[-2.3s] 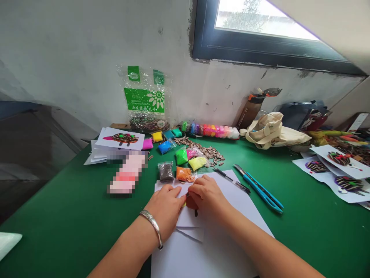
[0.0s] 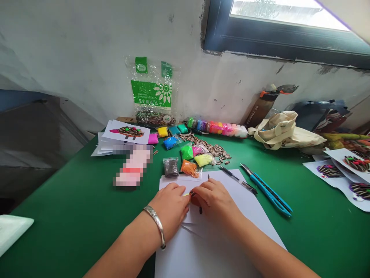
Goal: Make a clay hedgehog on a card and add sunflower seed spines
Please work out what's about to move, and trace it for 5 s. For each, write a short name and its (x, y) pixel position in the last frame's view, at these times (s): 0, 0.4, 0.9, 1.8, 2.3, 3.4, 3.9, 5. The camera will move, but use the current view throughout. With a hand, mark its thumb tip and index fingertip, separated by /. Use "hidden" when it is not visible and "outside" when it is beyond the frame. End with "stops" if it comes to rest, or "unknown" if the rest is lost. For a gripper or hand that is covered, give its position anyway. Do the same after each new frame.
right hand: (196, 193)/(198, 203) (196, 192)/(196, 200) (198, 193)/(199, 199) (198, 194)/(198, 204) (196, 193)/(197, 200) (197, 193)/(199, 199) (199, 194)/(200, 202) (211, 176)/(208, 184)

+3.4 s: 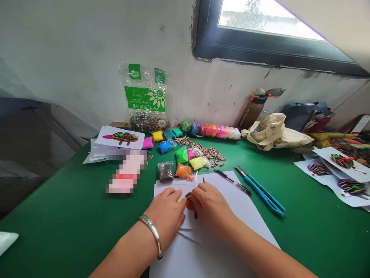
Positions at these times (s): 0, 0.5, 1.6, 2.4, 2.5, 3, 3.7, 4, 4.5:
striped sunflower seed: (203, 180) (203, 180) hidden (190, 202) stops
left hand: (182, 212)/(185, 208) (182, 214)/(187, 205) (181, 216)/(186, 208) (181, 216)/(181, 216) (180, 214)/(180, 217) (181, 209)/(182, 212) stops
right hand: (193, 198)/(194, 204) (194, 198)/(196, 207) (206, 180)/(204, 188) (193, 200)/(189, 206) (194, 199)/(188, 204) (192, 204)/(189, 213) stops

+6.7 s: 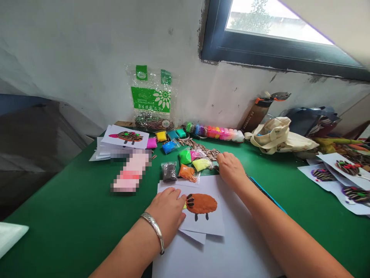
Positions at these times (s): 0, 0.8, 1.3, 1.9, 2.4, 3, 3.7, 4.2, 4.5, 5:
left hand: (182, 213)/(186, 202) (184, 212)/(182, 215) (184, 213)/(183, 218) (186, 215)/(185, 218) (186, 218)/(185, 219) (184, 223)/(187, 212) (186, 221)/(187, 202) stops
right hand: (224, 162)/(220, 164) (200, 208)/(190, 211) (197, 209)/(189, 210) (196, 209)/(188, 212) (198, 211)/(192, 212) (198, 210)/(190, 209) (200, 208)/(194, 208) (201, 198)/(191, 191) (207, 203)/(203, 211) (209, 199)/(202, 202)

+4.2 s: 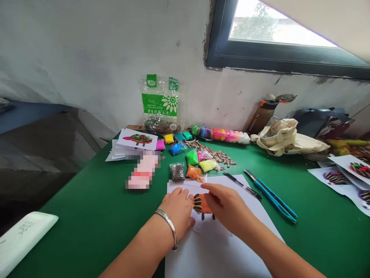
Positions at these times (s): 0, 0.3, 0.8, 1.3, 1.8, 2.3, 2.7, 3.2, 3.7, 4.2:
striped sunflower seed: hidden hidden hidden hidden hidden (207, 190) (201, 192) stops
left hand: (193, 219)/(194, 203) (192, 219)/(193, 201) (193, 218)/(193, 202) (190, 216)/(193, 199) (190, 216)/(193, 199) (190, 216)/(193, 198) (190, 216)/(193, 198) (192, 216)/(195, 196) stops
right hand: (207, 195)/(197, 189) (213, 202)/(209, 209) (215, 197)/(208, 201) (229, 163)/(228, 166) (225, 162)/(225, 167) (212, 188)/(208, 194) (205, 189)/(202, 194) (204, 195)/(205, 198) (202, 196)/(203, 199) (207, 193)/(201, 195)

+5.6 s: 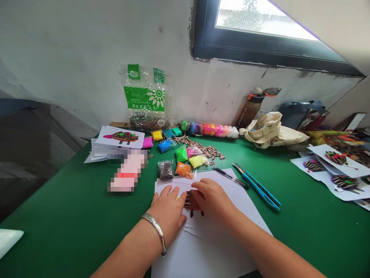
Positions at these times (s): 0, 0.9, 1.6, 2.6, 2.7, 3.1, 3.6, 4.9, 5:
right hand: (196, 191)/(195, 197) (218, 163)/(215, 169) (213, 164)/(208, 166) (199, 195)/(196, 203) (198, 195)/(194, 203) (194, 195)/(191, 200) (192, 195)/(193, 201) (197, 191)/(196, 198) (196, 191)/(197, 201)

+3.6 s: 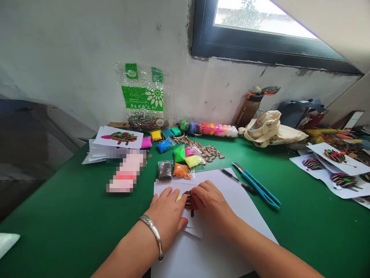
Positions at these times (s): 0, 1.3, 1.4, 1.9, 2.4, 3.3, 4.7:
left hand: (182, 218)/(187, 198) (184, 217)/(185, 194) (184, 217)/(186, 194) (184, 197)/(185, 195) (184, 193)/(187, 195) (183, 203)/(187, 198) (183, 225)/(184, 192)
right hand: (192, 195)/(193, 202) (197, 191)/(196, 199) (196, 191)/(197, 201) (198, 191)/(198, 198) (193, 195)/(195, 203) (210, 160)/(207, 164) (210, 161)/(207, 162)

